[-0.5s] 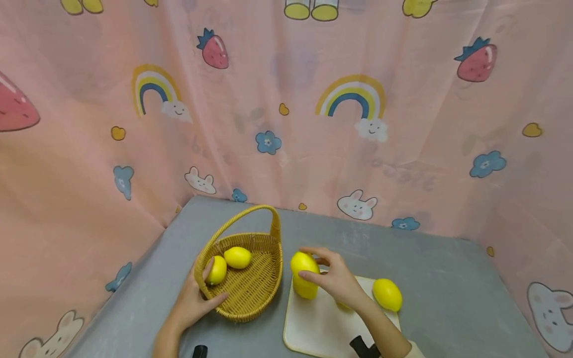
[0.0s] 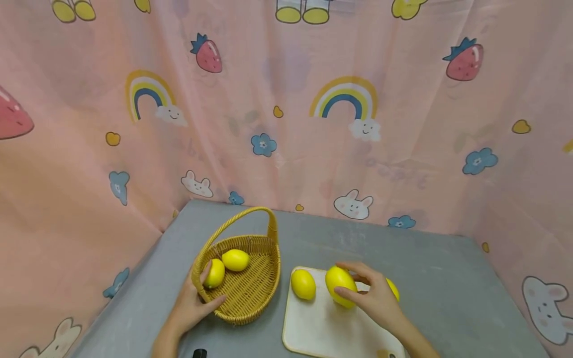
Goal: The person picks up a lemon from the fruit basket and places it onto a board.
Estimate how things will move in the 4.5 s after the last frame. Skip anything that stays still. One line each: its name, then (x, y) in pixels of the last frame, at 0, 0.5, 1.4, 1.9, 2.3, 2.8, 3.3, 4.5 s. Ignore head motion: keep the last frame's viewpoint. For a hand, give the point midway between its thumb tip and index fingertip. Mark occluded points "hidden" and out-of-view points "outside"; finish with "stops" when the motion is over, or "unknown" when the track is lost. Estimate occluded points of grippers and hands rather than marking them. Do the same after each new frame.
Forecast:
yellow lemon: (340, 284) (376, 306) (394, 335) (394, 336) (394, 336) (395, 337) (388, 332) (388, 332)
right hand: (341, 273) (373, 291) (387, 320) (387, 323) (389, 323) (388, 321) (380, 304) (328, 282)

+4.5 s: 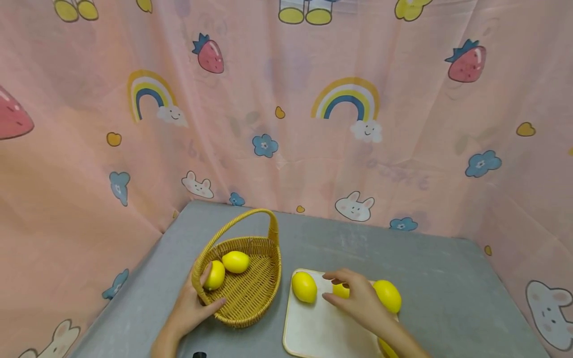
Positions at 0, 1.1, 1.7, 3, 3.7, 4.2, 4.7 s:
yellow lemon: (235, 262) (235, 262) (234, 263) (249, 264) (255, 262) (251, 262) (274, 264)
right hand: (330, 285) (264, 245) (238, 249) (255, 270) (258, 263) (252, 262) (272, 257)

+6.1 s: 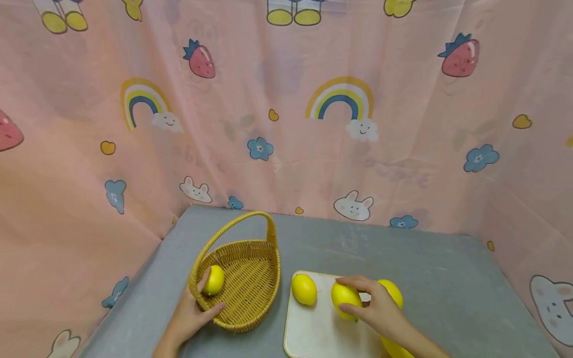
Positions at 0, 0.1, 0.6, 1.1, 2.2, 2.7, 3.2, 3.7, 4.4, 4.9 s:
yellow lemon: (346, 297) (347, 300) (346, 327) (348, 352) hidden hidden (372, 343) stops
right hand: (343, 292) (344, 295) (344, 327) (342, 353) outside (348, 353) (335, 321) (298, 295) (259, 273) (237, 278)

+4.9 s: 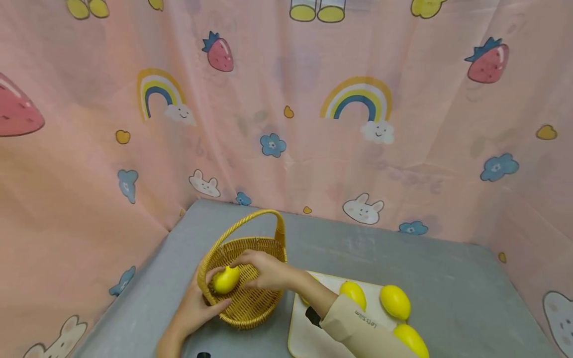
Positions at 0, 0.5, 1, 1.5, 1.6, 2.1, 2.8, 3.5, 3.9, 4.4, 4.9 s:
yellow lemon: (227, 279) (235, 289) (232, 294) (234, 298) (237, 294) (265, 276) (302, 293) (314, 325) (314, 332) (315, 335) (317, 337)
right hand: (246, 276) (239, 290) (237, 293) (240, 297) (243, 293) (270, 272) (309, 288) (322, 321) (320, 328) stops

